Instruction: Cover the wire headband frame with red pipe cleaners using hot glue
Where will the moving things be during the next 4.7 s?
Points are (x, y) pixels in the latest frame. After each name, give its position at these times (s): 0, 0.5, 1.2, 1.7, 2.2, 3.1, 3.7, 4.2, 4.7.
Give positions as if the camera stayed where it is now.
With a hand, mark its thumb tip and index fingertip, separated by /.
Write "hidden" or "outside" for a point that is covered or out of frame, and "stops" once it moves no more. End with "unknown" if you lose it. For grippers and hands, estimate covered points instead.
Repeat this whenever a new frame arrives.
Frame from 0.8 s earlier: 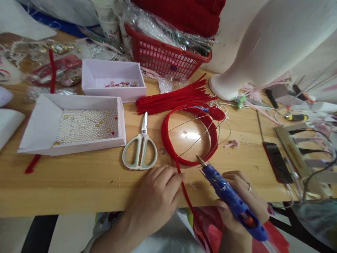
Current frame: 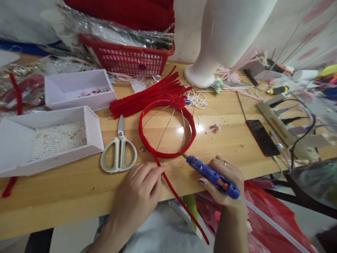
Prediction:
blue hot glue gun: (213, 177) (213, 177) (214, 176) (217, 171) (254, 134) (250, 134) stops
single red pipe cleaner: (180, 201) (179, 201) (179, 201) (179, 199) (177, 197) (179, 170) (180, 181) (179, 166) (189, 154)
left hand: (156, 173)/(166, 169) (156, 174)/(166, 169) (156, 174)/(166, 170) (156, 174)/(165, 170) (157, 175)/(167, 171) (164, 176)/(175, 160) (149, 167)/(164, 160) (191, 113)/(193, 102) (183, 115)/(186, 118)
right hand: (198, 175)/(206, 178) (198, 176)/(207, 179) (199, 176)/(205, 175) (201, 169)/(205, 169) (241, 131)/(241, 133) (185, 170)/(185, 177) (181, 175)/(186, 174) (186, 168)/(182, 173) (190, 153)/(188, 157)

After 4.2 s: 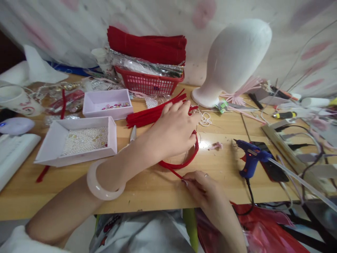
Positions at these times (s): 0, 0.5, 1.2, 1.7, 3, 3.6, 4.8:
red wire headband frame: (176, 144) (175, 144) (182, 152) (182, 152) (182, 150) (182, 149) (183, 153)
single red pipe cleaner: (180, 177) (191, 167) (193, 176) hidden hidden hidden hidden
left hand: (193, 130)/(196, 121) (187, 131)/(189, 134) (192, 132)/(212, 133) (160, 145)/(155, 142) (165, 187)/(169, 168) (166, 185)/(171, 169) (143, 153)/(155, 139)
right hand: (187, 180)/(183, 185) (192, 166)/(190, 170) (194, 172)/(196, 178) (195, 174)/(197, 175) (193, 174)/(195, 173) (194, 173)/(195, 173) (192, 175)/(192, 176)

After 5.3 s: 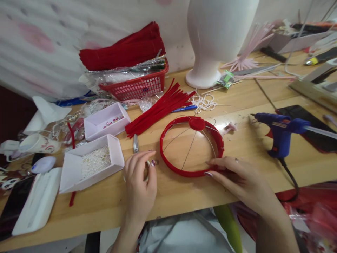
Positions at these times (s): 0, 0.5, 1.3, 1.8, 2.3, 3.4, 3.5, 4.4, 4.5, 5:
red wire headband frame: (192, 146) (190, 148) (181, 162) (178, 164) (182, 160) (176, 158) (173, 158) (168, 169) (168, 170) (165, 171)
left hand: (149, 162)/(156, 153) (163, 182)/(156, 166) (167, 197)/(154, 181) (162, 192)/(161, 177) (165, 184)/(157, 174) (168, 196)/(169, 195) (170, 192)/(172, 179) (157, 195)/(160, 173) (156, 192)/(157, 169) (156, 202)/(156, 179)
right hand: (208, 169)/(206, 167) (213, 164)/(216, 166) (214, 169)/(217, 176) (206, 175)/(214, 181) (205, 178)/(213, 183) (203, 170)/(212, 178) (200, 172)/(210, 179) (192, 192)/(200, 194) (189, 195)/(198, 198) (189, 192)/(196, 196)

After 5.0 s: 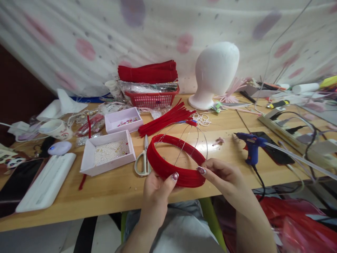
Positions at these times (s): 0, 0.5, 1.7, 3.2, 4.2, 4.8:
blue hot glue gun: (252, 145) (252, 145) (252, 145) (252, 145) (216, 177) (206, 174)
red wire headband frame: (177, 160) (176, 162) (168, 156) (175, 144) stops
left hand: (178, 172)/(173, 162) (179, 175)/(172, 170) (176, 173)/(176, 167) (180, 171)/(176, 182) (180, 178)/(177, 182) (180, 178)/(174, 183)
right hand: (198, 168)/(200, 177) (198, 169)/(201, 179) (185, 170)/(182, 174) (242, 164)/(257, 169) (206, 182)/(209, 180) (196, 176)/(207, 181)

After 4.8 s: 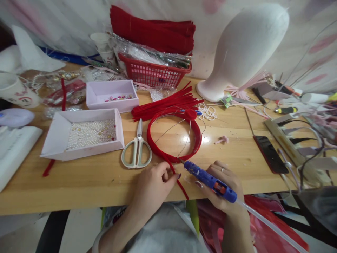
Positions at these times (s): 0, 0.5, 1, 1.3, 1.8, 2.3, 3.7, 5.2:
blue hot glue gun: (210, 181) (209, 181) (211, 183) (210, 178) (276, 161) (260, 154) stops
left hand: (174, 175)/(167, 181) (173, 174)/(166, 181) (174, 175)/(168, 181) (174, 174)/(168, 182) (173, 174)/(169, 180) (174, 175)/(170, 182) (166, 127)/(191, 116) (161, 167)/(169, 153)
right hand: (195, 179)/(206, 185) (195, 179)/(202, 183) (196, 181)/(202, 181) (198, 178)/(202, 179) (263, 151)/(253, 158) unknown

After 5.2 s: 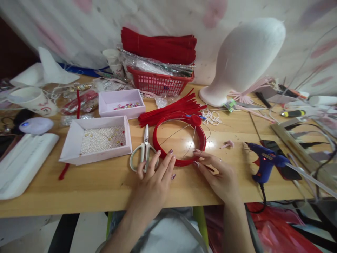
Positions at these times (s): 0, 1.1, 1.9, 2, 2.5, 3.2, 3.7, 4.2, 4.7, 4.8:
red wire headband frame: (179, 140) (185, 147) (194, 148) (193, 148) (192, 144) (186, 143) (189, 140) (183, 138) (182, 140) (182, 140)
left hand: (168, 171)/(175, 157) (172, 153)/(181, 144) (193, 150)/(195, 146) (191, 148)/(192, 153) (219, 121)/(217, 136) (140, 122)/(131, 102) (132, 135)/(137, 155) (196, 152)/(194, 151) (193, 147)/(186, 142) (193, 146)/(185, 142)
right hand: (198, 162)/(197, 166) (218, 162)/(220, 168) (207, 163)/(209, 170) (205, 163)/(207, 170) (203, 162)/(207, 169) (214, 154)/(217, 162) (219, 151)/(222, 159) (208, 154)/(205, 154) (210, 155)/(207, 157) (210, 155)/(207, 156)

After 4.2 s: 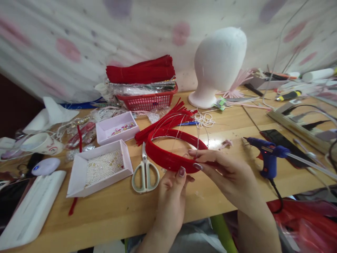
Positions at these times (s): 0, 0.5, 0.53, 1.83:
red wire headband frame: (176, 150) (176, 151) (176, 151) (158, 146)
left hand: (185, 165)/(186, 163) (182, 159)/(179, 155) (182, 159)/(178, 154) (156, 144)/(152, 142)
right hand: (198, 163)/(195, 165) (202, 164)/(198, 166) (202, 164)/(198, 166) (149, 183)/(144, 176)

